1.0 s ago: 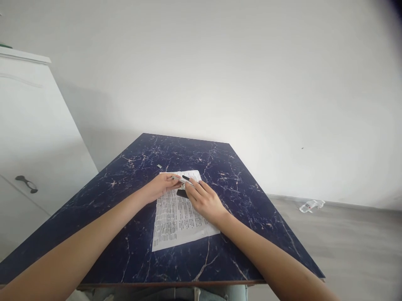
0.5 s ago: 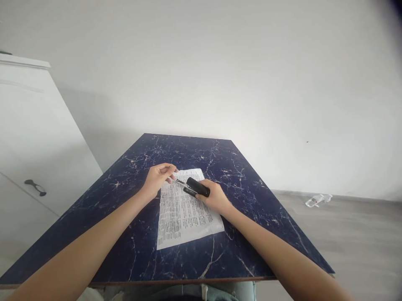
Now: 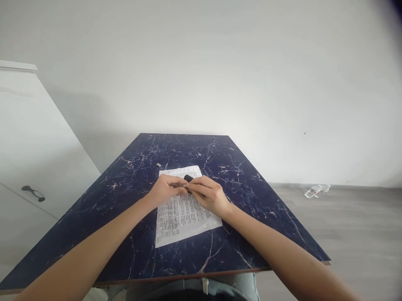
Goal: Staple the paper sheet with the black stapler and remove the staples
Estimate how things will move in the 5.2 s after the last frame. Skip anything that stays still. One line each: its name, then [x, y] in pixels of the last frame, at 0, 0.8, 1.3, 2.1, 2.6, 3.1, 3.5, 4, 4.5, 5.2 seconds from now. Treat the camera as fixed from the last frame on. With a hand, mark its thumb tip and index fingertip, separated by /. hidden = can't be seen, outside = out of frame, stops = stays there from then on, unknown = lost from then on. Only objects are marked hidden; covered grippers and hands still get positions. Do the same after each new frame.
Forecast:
black stapler with orange button: [190, 180] [196, 187] [196, 187] [196, 187] [196, 186] [193, 189] [192, 190] [209, 174] [214, 188] [210, 195]
printed paper sheet: [185, 207] [185, 207] [185, 207] [185, 207] [185, 207] [185, 207] [185, 207] [189, 214] [185, 206] [181, 200]
small silver staple strip: [181, 186] [222, 168] [220, 169] [217, 171] [223, 168] stops
small silver staple strip: [158, 165] [170, 173] [178, 179] [181, 181] hidden hidden hidden hidden hidden hidden
left hand: [191, 192]/[191, 189] [156, 171]/[158, 170] [180, 180]/[179, 179] [181, 182]/[182, 181] [176, 182]/[176, 184] [182, 186]/[184, 182] [183, 184]/[182, 185] [180, 182]/[177, 176] [176, 178]/[175, 173] [173, 174]/[172, 170]
right hand: [193, 191]/[185, 188] [224, 165]/[222, 166] [218, 169]/[215, 170] [215, 173]/[212, 173] [195, 184]/[197, 184] [190, 194]/[192, 192] [189, 195]/[191, 192] [208, 176]/[206, 173] [212, 196]/[205, 192] [209, 170]/[199, 177]

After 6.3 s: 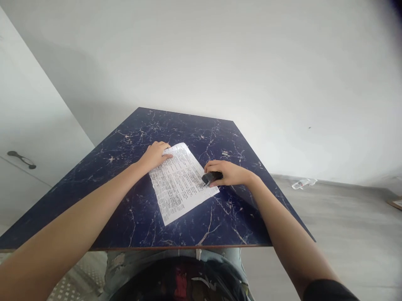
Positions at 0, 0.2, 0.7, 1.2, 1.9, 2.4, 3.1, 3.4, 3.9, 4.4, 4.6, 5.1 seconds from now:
black stapler with orange button: [212, 177] [226, 166] [193, 178] [244, 191] [195, 175] [195, 175] [196, 178] [202, 179] [198, 174] [195, 166] [194, 163] [193, 168]
printed paper sheet: [182, 182] [182, 182] [184, 195] [231, 195] [182, 185] [150, 182] [183, 178] stops
left hand: [173, 156]/[172, 150] [173, 155]/[173, 150] [173, 152]/[173, 146] [173, 152]/[174, 150] [142, 130]/[149, 134] [134, 128]/[141, 133] [177, 156]/[182, 157] [177, 159]/[186, 160] [181, 178]/[186, 159] [163, 138]/[175, 141] [176, 150]/[181, 148] [174, 151]/[181, 145]
right hand: [211, 187]/[208, 180] [219, 169]/[226, 168] [194, 185]/[188, 171] [240, 189]/[238, 175] [169, 158]/[174, 146] [143, 155]/[142, 144] [195, 178]/[196, 169] [204, 175]/[200, 170] [212, 167]/[204, 156] [202, 172]/[192, 165] [200, 172]/[187, 167] [195, 172]/[194, 165]

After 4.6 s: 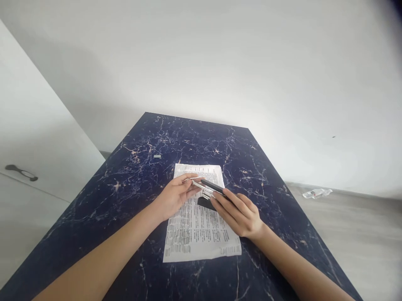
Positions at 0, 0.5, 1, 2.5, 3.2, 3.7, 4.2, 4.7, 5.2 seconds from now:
black stapler with orange button: [214, 194] [214, 201] [220, 198] [214, 200] [214, 199] [213, 199] [216, 199] [211, 200] [237, 175]
small silver staple strip: [157, 156] [157, 156] [157, 156] [181, 170] [194, 196] [192, 197] hidden hidden hidden
left hand: [194, 180]/[200, 176] [196, 191]/[206, 185] [216, 234]/[232, 210] [182, 168]/[183, 167] [197, 199]/[198, 196] [190, 203]/[194, 201] [191, 199]/[192, 197] [202, 198]/[198, 194] [195, 188]/[196, 173]
right hand: [223, 207]/[208, 205] [216, 206]/[215, 197] [226, 229]/[218, 223] [217, 200]/[216, 195] [218, 200]/[216, 196] [218, 200]/[216, 196] [220, 197]/[218, 197] [213, 207]/[212, 199] [238, 177]/[236, 171]

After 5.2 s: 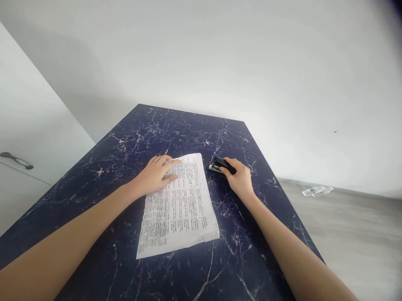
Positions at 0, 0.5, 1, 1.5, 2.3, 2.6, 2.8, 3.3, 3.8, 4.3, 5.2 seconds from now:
black stapler with orange button: [222, 166] [218, 173] [221, 175] [218, 175] [215, 170] [215, 169] [222, 165] [183, 197] [223, 203] [185, 197] [185, 197]
printed paper sheet: [179, 204] [178, 203] [177, 205] [177, 211] [177, 213] [177, 213] [177, 213] [177, 217] [217, 223] [227, 219] [155, 203]
left hand: [178, 176]/[181, 162] [177, 176]/[181, 163] [176, 177]/[180, 165] [179, 183]/[186, 171] [180, 183]/[186, 172] [179, 183]/[185, 172] [179, 184]/[186, 173] [164, 157]/[169, 158] [168, 162]/[170, 161] [165, 160]/[169, 160] [102, 148]/[109, 143]
right hand: [223, 166]/[221, 160] [216, 174]/[214, 167] [220, 175]/[216, 169] [217, 176]/[213, 169] [216, 177]/[206, 161] [217, 174]/[207, 160] [229, 169]/[225, 157] [185, 206]/[180, 194] [230, 210]/[219, 204] [238, 195]/[231, 191] [140, 164]/[149, 148]

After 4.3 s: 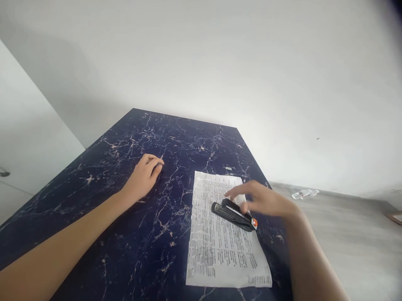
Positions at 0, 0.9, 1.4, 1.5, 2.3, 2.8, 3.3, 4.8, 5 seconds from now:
black stapler with orange button: [235, 215] [235, 215] [235, 215] [235, 215] [194, 182] stops
printed paper sheet: [223, 227] [147, 212] [170, 218] [178, 212] stops
left hand: [160, 166]/[164, 166] [93, 154]/[101, 148] [127, 157]/[141, 157] [146, 168]/[161, 170] [163, 199]/[175, 181] [160, 179]/[174, 180] [162, 203]/[177, 183] [161, 201]/[177, 182] [162, 197]/[176, 178]
right hand: [233, 201]/[226, 197] [134, 171]/[144, 154] [165, 181]/[157, 170] [171, 178]/[165, 167] [200, 185]/[196, 176] [210, 180]/[201, 174] stops

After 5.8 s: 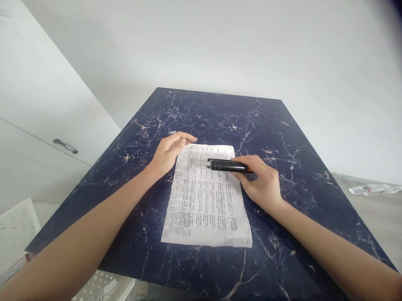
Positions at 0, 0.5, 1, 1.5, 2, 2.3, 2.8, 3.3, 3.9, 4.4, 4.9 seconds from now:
black stapler with orange button: [229, 166] [218, 171] [225, 168] [223, 166] [223, 166] [223, 166] [223, 166] [223, 166] [223, 166] [223, 166] [226, 169]
small silver staple strip: hidden hidden hidden [221, 188] [257, 150] [256, 151] [256, 153] [256, 152] [256, 152] [257, 149] [260, 150]
small silver staple strip: [173, 132] [173, 132] [173, 132] [173, 132] [172, 137] [172, 139] [184, 143] [197, 158] [199, 162] hidden hidden
left hand: [187, 140]/[196, 141] [205, 161]/[208, 155] [200, 152]/[199, 143] [226, 198]/[228, 179] [173, 142]/[178, 135] [168, 143]/[174, 139] [182, 139]/[191, 135] [197, 158]/[202, 155] [198, 163]/[204, 161] [192, 162]/[199, 162] [199, 168]/[204, 177]
right hand: [235, 171]/[231, 162] [229, 191]/[216, 186] [228, 172]/[228, 163] [229, 194]/[227, 200] [263, 153]/[258, 153] [260, 155]/[254, 154] [260, 155]/[254, 153] [259, 155]/[253, 153] [259, 155]/[253, 153] [260, 149]/[256, 150] [231, 175]/[227, 165]

